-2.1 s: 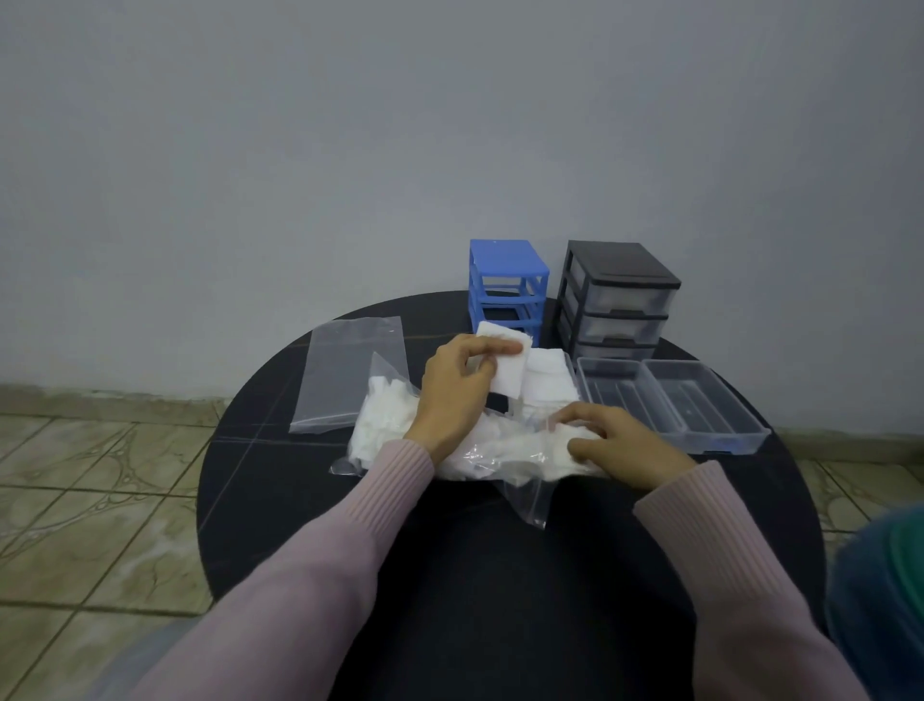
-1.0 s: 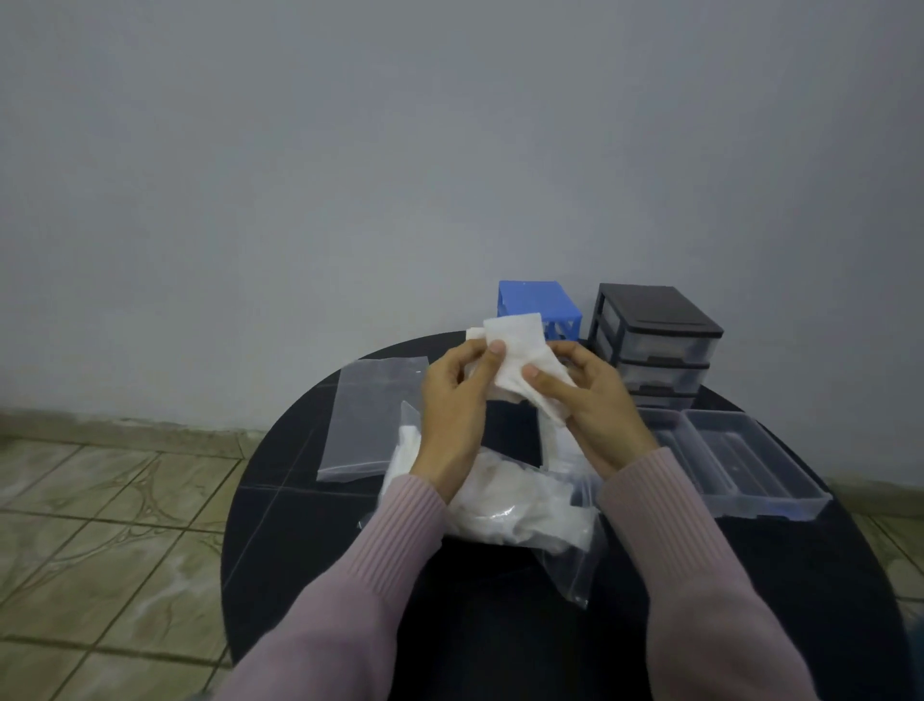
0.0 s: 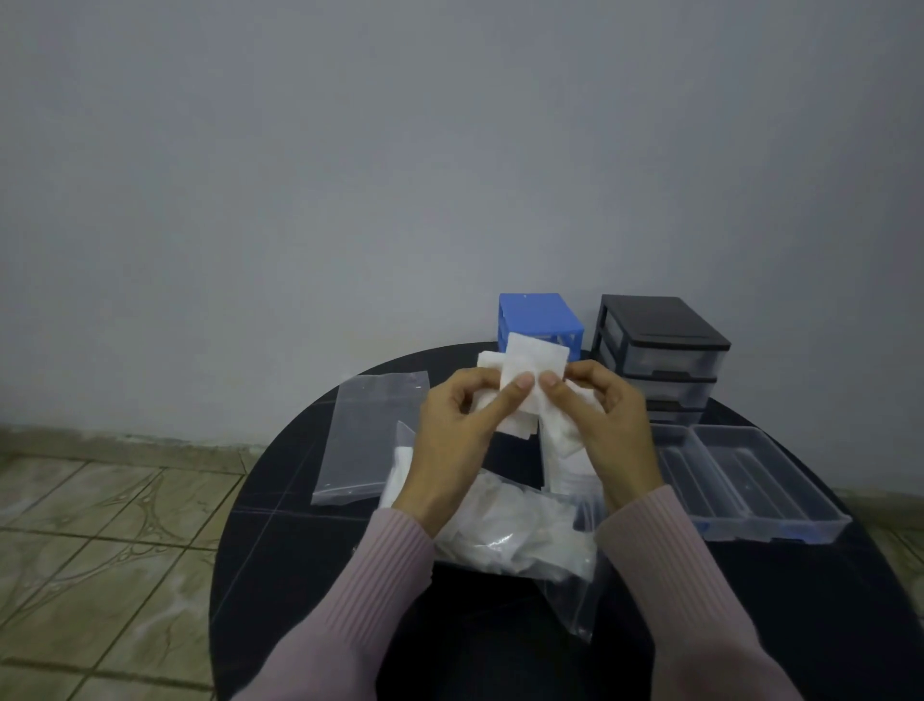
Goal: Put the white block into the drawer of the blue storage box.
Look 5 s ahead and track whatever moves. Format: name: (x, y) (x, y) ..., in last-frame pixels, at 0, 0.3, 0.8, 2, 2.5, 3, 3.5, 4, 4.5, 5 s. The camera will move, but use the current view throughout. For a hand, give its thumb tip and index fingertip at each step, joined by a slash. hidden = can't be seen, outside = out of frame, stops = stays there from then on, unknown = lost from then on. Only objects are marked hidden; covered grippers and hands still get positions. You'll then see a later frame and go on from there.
stack of white cotton pads: (525, 379) (520, 377) (525, 387) (509, 395) (510, 392) (497, 389) (519, 401) (520, 391) (517, 381) (544, 376)
left hand: (521, 376)/(523, 382) (496, 384)/(508, 366) (501, 370)/(525, 361) (499, 382)/(499, 369) (498, 352)/(508, 359) (469, 361)/(485, 361) (506, 377)/(521, 373) (530, 396)/(515, 358) (518, 392)/(518, 347) (545, 382)/(539, 361)
right hand: (542, 372)/(544, 368) (555, 369)/(558, 370) (535, 379)/(540, 379) (520, 384)/(538, 384) (519, 388)/(538, 381) (552, 367)/(559, 367) (533, 377)/(546, 371) (543, 376)/(564, 350) (528, 391)/(529, 358) (554, 382)/(558, 360)

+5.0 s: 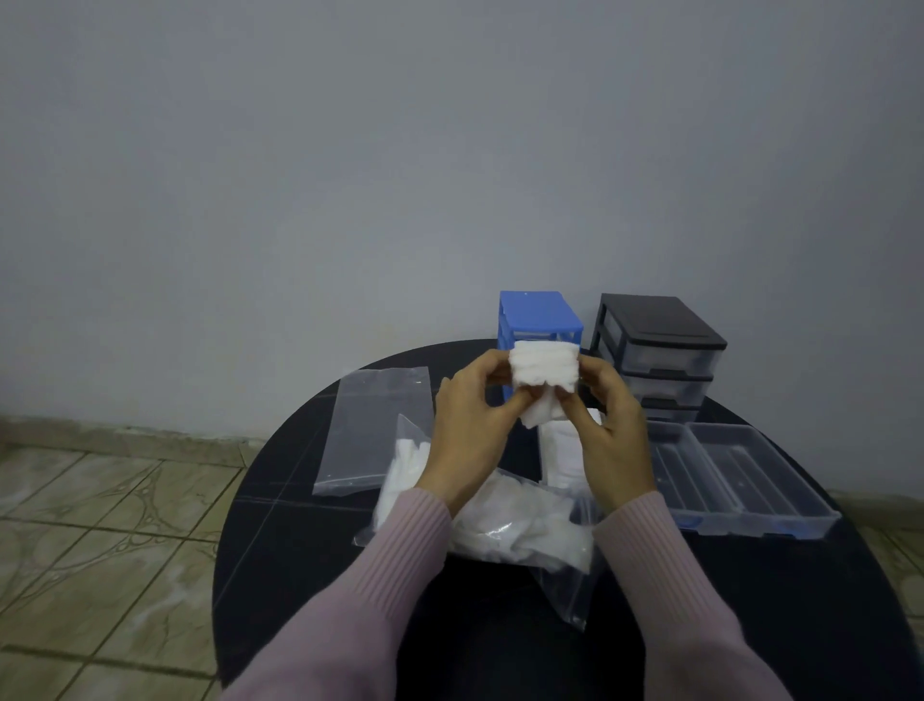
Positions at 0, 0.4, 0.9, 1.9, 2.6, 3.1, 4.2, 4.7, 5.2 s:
stack of white cotton pads: (544, 371) (652, 408) (662, 479) (659, 476) (705, 498) stops
clear plastic bag of cotton pads: (485, 519) (485, 519) (485, 519) (485, 519) (480, 517) (471, 474) (497, 454) (501, 451) (511, 459)
left hand: (545, 378)/(539, 357) (540, 396)/(549, 368) (540, 406)/(562, 386) (550, 416)/(576, 397) (527, 545)/(525, 441) (493, 490)/(497, 422) (478, 469)/(504, 358) (479, 468)/(503, 382) (531, 492)/(532, 403)
right hand: (554, 378)/(558, 356) (667, 389)/(649, 379) (664, 462)/(646, 442) (626, 464)/(641, 419) (595, 511)/(586, 517) (518, 476)/(526, 471) (529, 437)/(534, 426) (559, 432)/(560, 429) (555, 446)/(560, 428)

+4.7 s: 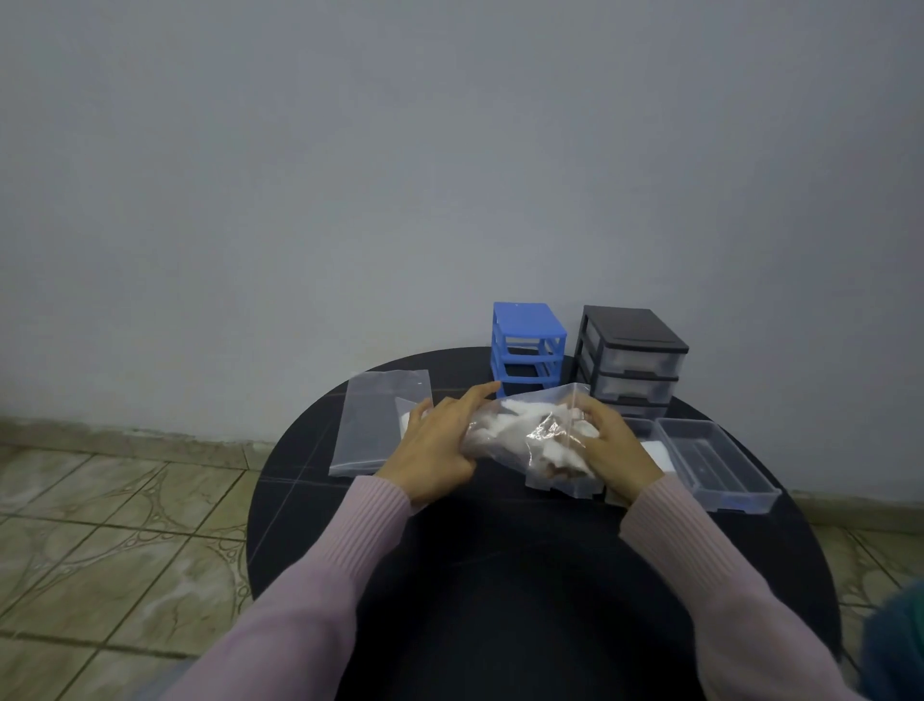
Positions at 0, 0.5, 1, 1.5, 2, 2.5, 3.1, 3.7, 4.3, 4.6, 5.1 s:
clear plastic bag of cotton pads: (494, 434) (502, 440) (505, 439) (506, 440) (504, 435) (504, 435) (498, 456) (491, 477) stops
bunch of white cotton pads: hidden hidden (554, 446) (558, 445) (566, 444) (585, 436) (620, 389) (541, 381) (503, 365) (507, 368) (503, 374)
left hand: (475, 449)/(496, 376) (519, 467)/(520, 393) (524, 455)/(522, 397) (528, 457)/(528, 394) (522, 436)/(530, 384) (520, 435)/(526, 382) (519, 466)/(519, 407) (545, 415)/(520, 385) (475, 354)/(469, 355) (470, 348)/(470, 353) (443, 341)/(452, 337)
right hand: (542, 417)/(543, 414) (539, 430)/(543, 414) (536, 431)/(546, 420) (532, 442)/(537, 431) (550, 434)/(546, 428) (583, 423)/(565, 409) (629, 380)/(618, 366) (540, 370)/(532, 362) (513, 352)/(505, 356) (518, 356)/(514, 353) (547, 353)/(533, 356)

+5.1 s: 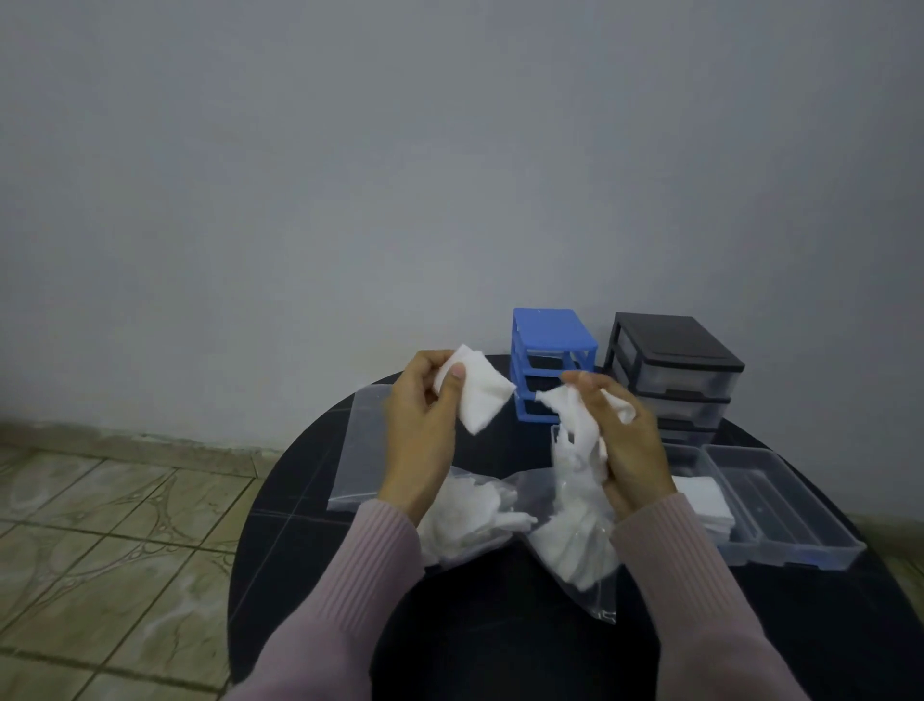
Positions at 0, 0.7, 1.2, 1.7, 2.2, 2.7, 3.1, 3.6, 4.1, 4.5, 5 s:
bunch of white cotton pads: (527, 400) (520, 427) (526, 422) (518, 405) (524, 399) (512, 408) (471, 387) (537, 415) (531, 406) (524, 391) (524, 397)
left hand: (456, 360)/(467, 356) (477, 370)/(492, 372) (492, 376)/(489, 380) (442, 385)/(466, 394) (473, 364)/(506, 382) (481, 371)/(497, 383) (441, 369)/(435, 355) (554, 399)/(545, 414) (517, 395)/(519, 403) (481, 400)/(502, 372) (526, 424)/(515, 375)
right hand: (579, 376)/(563, 379) (512, 428)/(517, 433) (524, 414)/(533, 419) (551, 397)/(544, 401) (523, 422)/(522, 370) (519, 426)/(510, 388) (540, 394)/(556, 404) (574, 374)/(583, 397) (547, 388)/(554, 386) (545, 391)/(547, 395) (530, 397)/(541, 405)

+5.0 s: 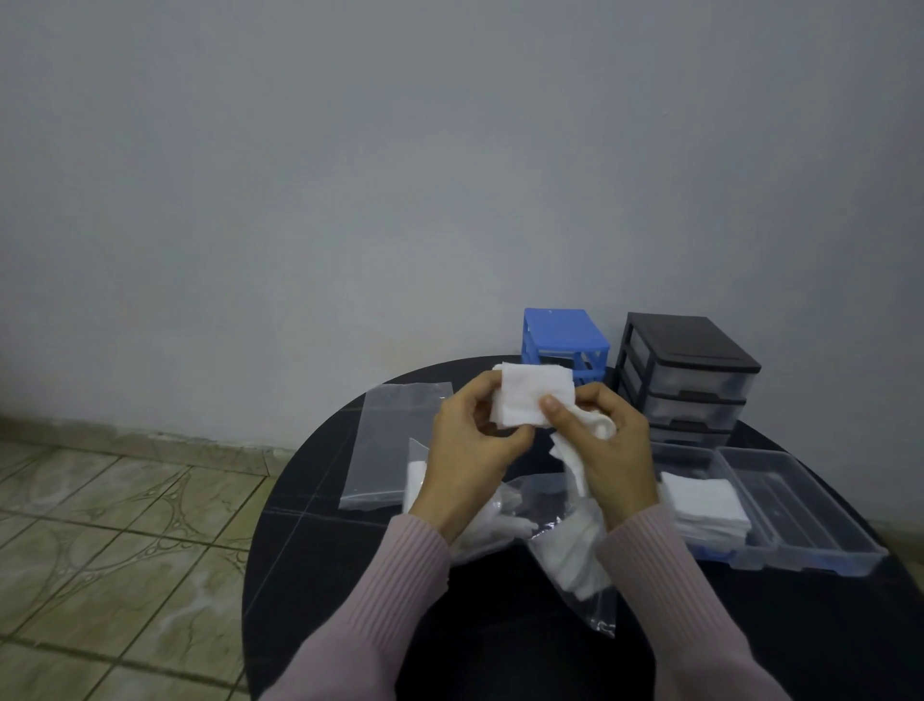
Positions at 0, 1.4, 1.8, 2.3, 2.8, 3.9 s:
bunch of white cotton pads: (536, 397) (539, 402) (534, 412) (521, 402) (498, 396) (507, 404)
left hand: (538, 425)/(527, 375) (501, 383)/(519, 395) (510, 380)/(511, 408) (487, 373)/(505, 388) (465, 369)/(457, 339) (494, 389)/(484, 364)
right hand: (542, 398)/(553, 405) (546, 404)/(565, 410) (526, 414)/(546, 414) (541, 403)/(541, 385) (582, 383)/(585, 370) (554, 396)/(555, 401)

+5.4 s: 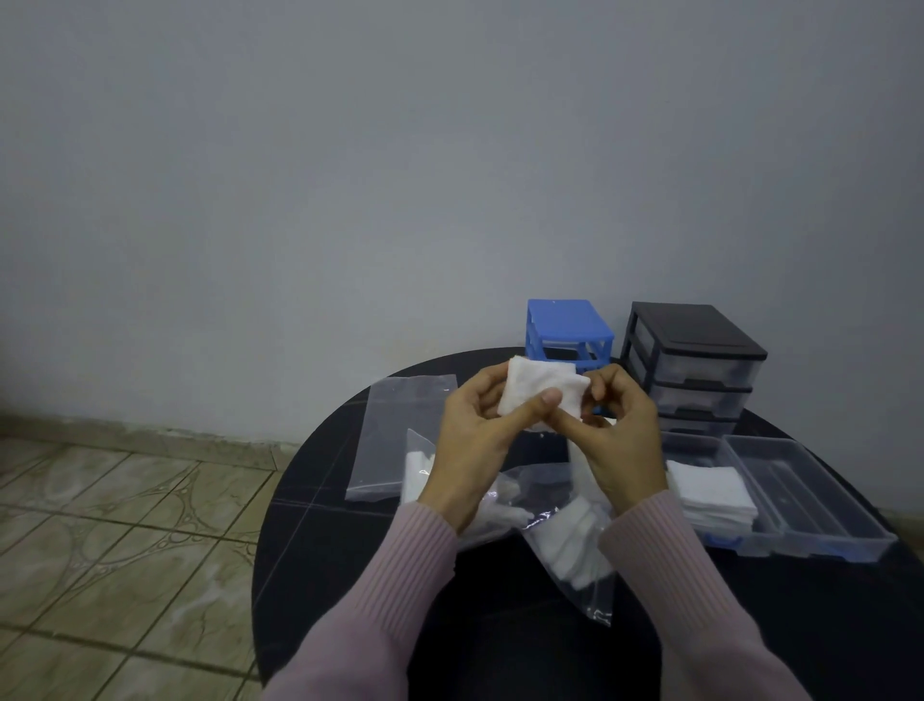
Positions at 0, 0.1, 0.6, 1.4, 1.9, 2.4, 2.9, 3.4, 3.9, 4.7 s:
bunch of white cotton pads: (544, 390) (542, 392) (556, 414) (563, 422) (564, 424) (572, 434) (568, 428) (583, 433) (588, 428) (578, 432)
left hand: (552, 393)/(537, 362) (542, 390)/(532, 365) (547, 404)/(546, 390) (553, 412)/(552, 400) (554, 414)/(553, 399) (563, 425)/(561, 410) (556, 419)/(556, 408) (561, 417)/(562, 401) (561, 397)/(580, 395) (557, 415)/(564, 393)
right hand: (539, 400)/(587, 400) (536, 403)/(576, 399) (630, 452)/(637, 445) (565, 479)/(582, 499) (579, 505)/(594, 510) (579, 526)/(579, 501) (655, 442)/(651, 437) (588, 430)/(581, 422) (587, 414)/(596, 419) (585, 443)/(596, 420)

